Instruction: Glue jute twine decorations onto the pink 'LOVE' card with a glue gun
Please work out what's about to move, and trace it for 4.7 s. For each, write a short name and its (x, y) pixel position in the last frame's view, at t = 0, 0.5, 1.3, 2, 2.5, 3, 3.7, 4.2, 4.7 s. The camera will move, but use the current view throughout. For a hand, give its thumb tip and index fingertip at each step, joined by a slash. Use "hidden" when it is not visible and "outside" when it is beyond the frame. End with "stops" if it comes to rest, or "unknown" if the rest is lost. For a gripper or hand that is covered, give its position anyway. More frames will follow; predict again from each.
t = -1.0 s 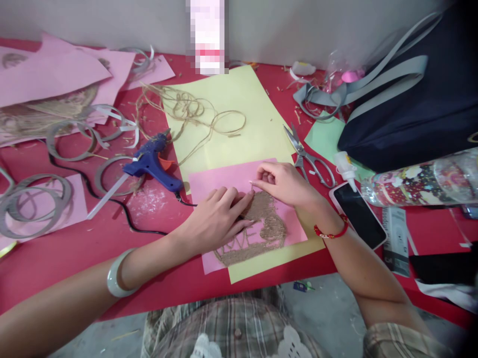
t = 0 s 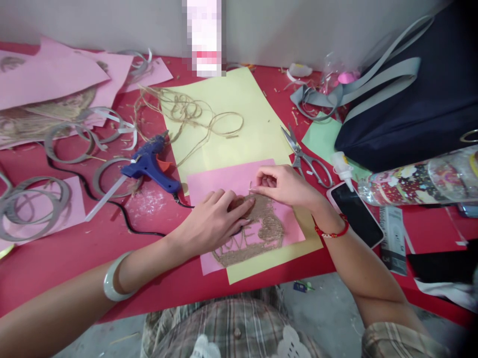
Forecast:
blue hot glue gun: (148, 162) (148, 162) (148, 162) (148, 162) (148, 162) (148, 162) (135, 145) (198, 122) (307, 182)
tangle of jute twine: (187, 112) (187, 112) (187, 112) (187, 112) (187, 112) (187, 112) (187, 112) (165, 134) (136, 133)
grey metal scissors: (302, 157) (302, 157) (302, 157) (301, 158) (298, 149) (302, 144) stops
left hand: (247, 221)/(252, 203) (246, 220)/(252, 202) (243, 299)/(272, 258) (241, 292)/(265, 254) (246, 277)/(254, 255) (234, 300)/(239, 264) (237, 344)/(241, 315) (135, 116)/(143, 119) unknown
right hand: (252, 189)/(259, 190) (251, 182)/(260, 182) (299, 158)/(310, 161) (303, 171)/(307, 160) (300, 161)/(307, 149) (297, 151)/(297, 144) (130, 174)/(138, 152) (185, 134)/(190, 134) (303, 190)/(282, 201)

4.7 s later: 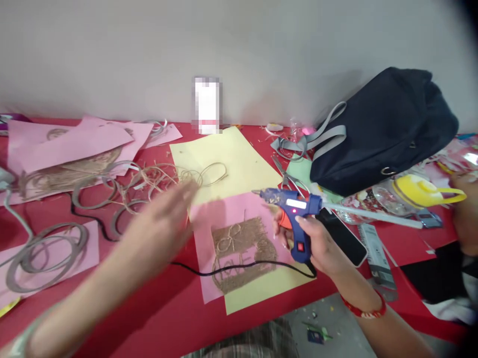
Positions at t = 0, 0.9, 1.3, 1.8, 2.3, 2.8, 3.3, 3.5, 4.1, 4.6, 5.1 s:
blue hot glue gun: (293, 209) (275, 231) (274, 230) (272, 227) (270, 226) (270, 229) (272, 230) (270, 225) (249, 212) (156, 215) (163, 240)
right hand: (291, 215)/(277, 225) (269, 237)/(270, 253) (267, 238)/(271, 256) (267, 234)/(269, 252) (264, 233)/(268, 252) (264, 236)/(268, 255) (267, 239)/(275, 257) (263, 234)/(274, 253) (244, 228)/(227, 234) (228, 183)/(228, 179) (234, 182)/(237, 181)

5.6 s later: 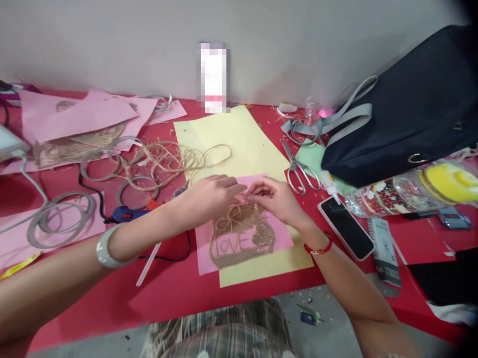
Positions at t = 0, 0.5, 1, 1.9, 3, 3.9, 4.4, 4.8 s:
left hand: (236, 197)/(243, 192) (227, 188)/(237, 193) (234, 189)/(241, 196) (237, 189)/(241, 197) (236, 198)/(237, 202) (235, 200)/(240, 203) (235, 201)/(241, 202) (235, 204)/(237, 208)

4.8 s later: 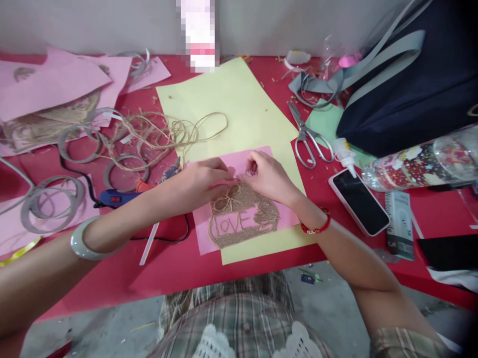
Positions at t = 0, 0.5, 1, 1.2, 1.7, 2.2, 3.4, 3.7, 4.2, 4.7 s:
left hand: (232, 182)/(235, 186) (235, 188)/(234, 195) (233, 188)/(236, 192) (231, 187)/(234, 191) (233, 189)/(239, 190) (232, 186)/(233, 191) (231, 188)/(240, 178) (229, 192)/(239, 185) (230, 195)/(238, 189) (233, 189)/(233, 186)
right hand: (242, 175)/(251, 171) (238, 174)/(251, 172) (241, 177)/(251, 174) (242, 178)/(250, 174) (244, 177)/(251, 174) (247, 178)/(251, 176) (244, 172)/(255, 168) (245, 173)/(253, 170) (242, 177)/(252, 173) (241, 163)/(256, 164)

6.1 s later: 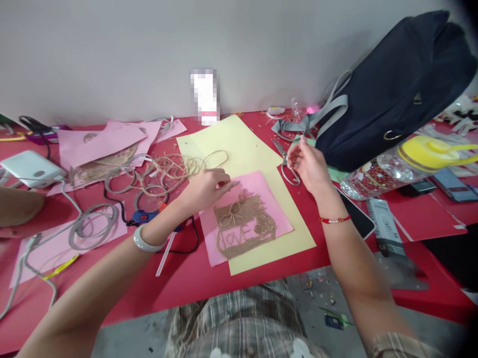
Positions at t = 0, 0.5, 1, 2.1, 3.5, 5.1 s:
left hand: (235, 182)/(226, 192) (179, 135)/(179, 143) (96, 106)/(98, 128) (190, 142)/(189, 162) unknown
right hand: (302, 133)/(294, 154) (304, 135)/(295, 153) (298, 140)/(291, 156) (252, 169)/(260, 176) (289, 146)/(288, 161) (288, 153)/(293, 163)

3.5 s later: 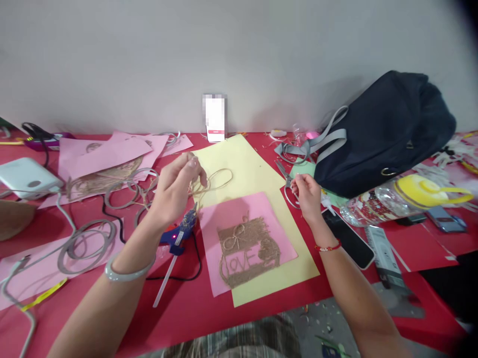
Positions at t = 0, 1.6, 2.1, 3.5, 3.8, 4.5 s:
blue hot glue gun: (176, 237) (176, 237) (176, 237) (275, 275) (299, 287) (356, 257)
right hand: (296, 172)/(293, 185) (293, 177)/(297, 187) (289, 189)/(295, 189) (246, 292)/(238, 284) (264, 304)/(249, 301) (345, 274)/(332, 266)

